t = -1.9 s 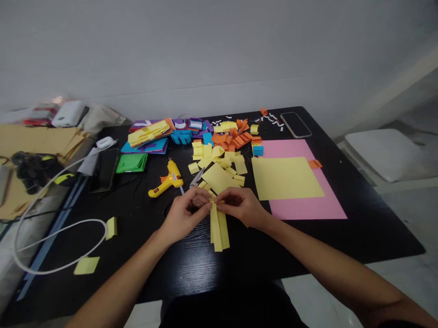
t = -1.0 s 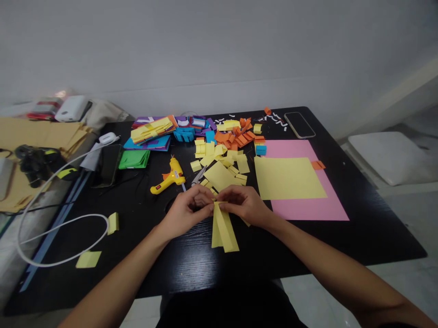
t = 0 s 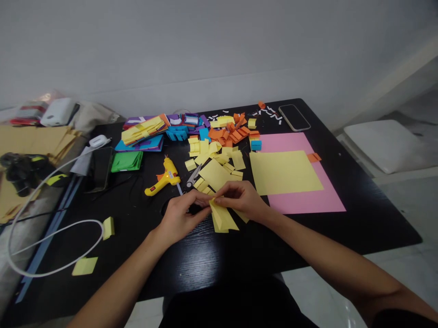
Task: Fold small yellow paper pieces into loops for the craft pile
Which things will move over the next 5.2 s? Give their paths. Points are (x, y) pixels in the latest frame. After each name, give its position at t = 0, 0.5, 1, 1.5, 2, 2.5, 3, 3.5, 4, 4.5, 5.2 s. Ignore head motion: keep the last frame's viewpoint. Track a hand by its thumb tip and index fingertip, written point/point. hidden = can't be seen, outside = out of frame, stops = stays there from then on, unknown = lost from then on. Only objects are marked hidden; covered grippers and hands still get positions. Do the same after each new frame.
yellow paper strip: (222, 217) (221, 216) (220, 218) (219, 226) (216, 220) (215, 219) (218, 226) (218, 220) (214, 212) (214, 224) (225, 228)
left hand: (212, 207)/(212, 200) (213, 208)/(210, 203) (214, 210)/(213, 205) (213, 215)/(215, 211) (215, 217)/(213, 209) (213, 213)/(212, 207) (211, 216)/(214, 213) (209, 217)/(211, 215) (207, 212)/(212, 208) (209, 206)/(206, 210) (208, 213)/(208, 208)
right hand: (213, 203)/(214, 200) (211, 205)/(214, 200) (213, 204)/(217, 201) (216, 212)/(216, 205) (215, 206)/(214, 202) (213, 205)/(214, 202) (214, 210)/(214, 210) (215, 205)/(213, 206) (218, 201)/(215, 203) (216, 206)/(216, 208) (217, 222)/(212, 226)

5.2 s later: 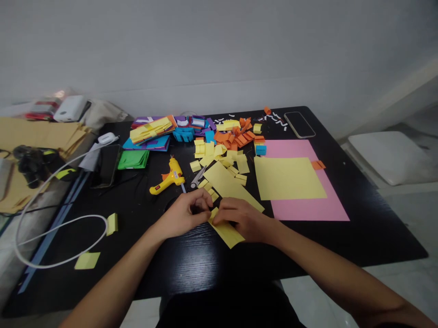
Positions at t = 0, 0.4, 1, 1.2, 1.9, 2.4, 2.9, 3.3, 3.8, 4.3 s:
yellow paper strip: (227, 231) (229, 233) (229, 232) (227, 233) (223, 239) (221, 239) (224, 238) (226, 234) (220, 230) (223, 230)
left hand: (211, 214)/(211, 209) (211, 215)/(212, 211) (212, 215)/(213, 213) (212, 217)/(213, 212) (206, 218)/(211, 218) (205, 221)/(211, 220) (211, 221)/(210, 217) (212, 214)/(211, 215) (213, 212)/(214, 215) (212, 210)/(214, 212)
right hand: (219, 224)/(215, 228) (226, 225)/(221, 230) (224, 229)/(229, 228) (222, 228)/(228, 232) (224, 226)/(225, 241) (223, 229)/(219, 237) (227, 225)/(219, 232) (223, 209)/(216, 201) (213, 208)/(213, 208) (214, 206)/(213, 205)

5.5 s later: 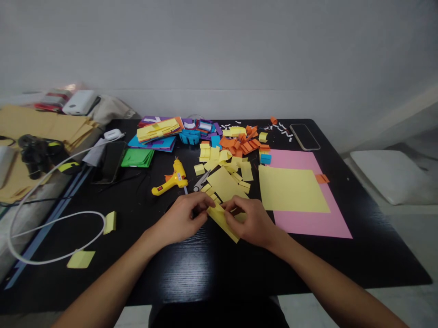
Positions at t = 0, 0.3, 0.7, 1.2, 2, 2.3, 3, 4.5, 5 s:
yellow paper strip: (223, 221) (223, 223) (221, 222) (223, 221) (220, 216) (218, 215) (217, 210) (212, 200) (215, 206)
left hand: (204, 212)/(214, 209) (212, 208)/(214, 209) (210, 205)/(215, 202) (213, 205)/(215, 198) (216, 200)/(212, 210) (212, 196)/(210, 201) (212, 193)/(208, 200) (200, 187)/(201, 192) (205, 191)/(204, 194)
right hand: (226, 214)/(226, 217) (225, 213)/(226, 217) (223, 211)/(224, 215) (216, 209)/(221, 207) (214, 215)/(214, 222) (216, 211)/(211, 219) (217, 209)/(213, 218) (217, 212)/(216, 213) (219, 210)/(214, 207)

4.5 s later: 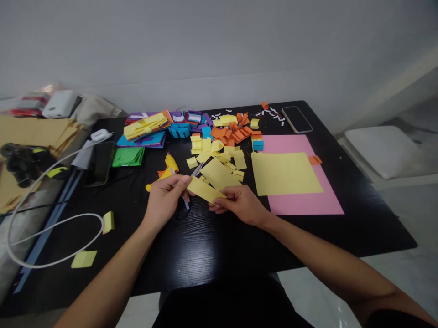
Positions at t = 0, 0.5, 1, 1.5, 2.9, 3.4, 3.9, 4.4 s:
yellow paper strip: (206, 191) (209, 196) (220, 217) (215, 199) (213, 224) (212, 218) (222, 215) (215, 211)
left hand: (192, 179)/(195, 185) (198, 183)/(197, 186) (210, 189)/(209, 193) (210, 193)/(200, 186) (214, 200)/(213, 204) (211, 196)/(210, 199) (205, 197)/(204, 200) (206, 192)/(209, 202)
right hand: (211, 202)/(211, 203) (212, 200)/(209, 198) (214, 198)/(212, 193) (214, 195)/(221, 193) (214, 202)/(218, 196) (213, 201)/(216, 197) (216, 197)/(219, 199) (216, 195)/(217, 189)

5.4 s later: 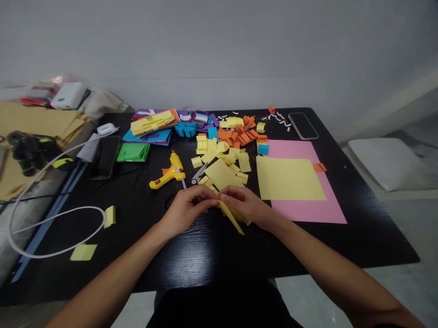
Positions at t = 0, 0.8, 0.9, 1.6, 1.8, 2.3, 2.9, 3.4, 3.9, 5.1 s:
yellow paper strip: (231, 215) (229, 212) (219, 218) (220, 224) (220, 228) (220, 226) (218, 218) (218, 222) (218, 219) (197, 207)
left hand: (218, 200)/(216, 203) (229, 218)/(220, 193) (226, 211)/(218, 194) (218, 217)/(217, 221) (219, 219)/(215, 225) (219, 217)/(214, 223) (218, 209)/(214, 216) (220, 217)/(215, 225) (220, 215)/(213, 226) (210, 198)/(205, 208)
right hand: (219, 195)/(219, 204) (223, 197)/(225, 190) (221, 200)/(225, 190) (220, 219)/(220, 220) (219, 223)/(219, 223) (220, 219)/(219, 221) (219, 211)/(218, 213) (221, 226)/(223, 226) (218, 219)/(221, 224) (222, 195)/(227, 203)

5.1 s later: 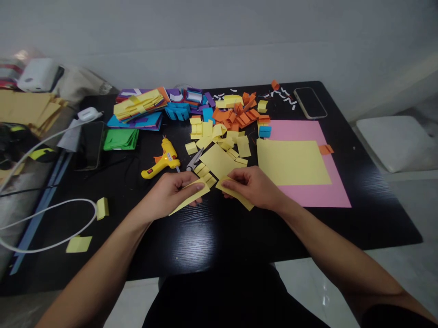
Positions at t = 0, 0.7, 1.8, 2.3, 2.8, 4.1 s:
yellow paper strip: (192, 196) (205, 192) (206, 174) (207, 173) (215, 171) (214, 187)
left hand: (206, 186)/(201, 197) (213, 187)/(209, 194) (203, 178)/(200, 171) (204, 180)/(202, 169) (203, 178)/(203, 178) (213, 191)/(217, 187)
right hand: (219, 183)/(225, 191) (216, 182)/(220, 187) (219, 176)/(225, 172) (220, 176)/(224, 163) (220, 176)/(226, 160) (213, 192)/(217, 185)

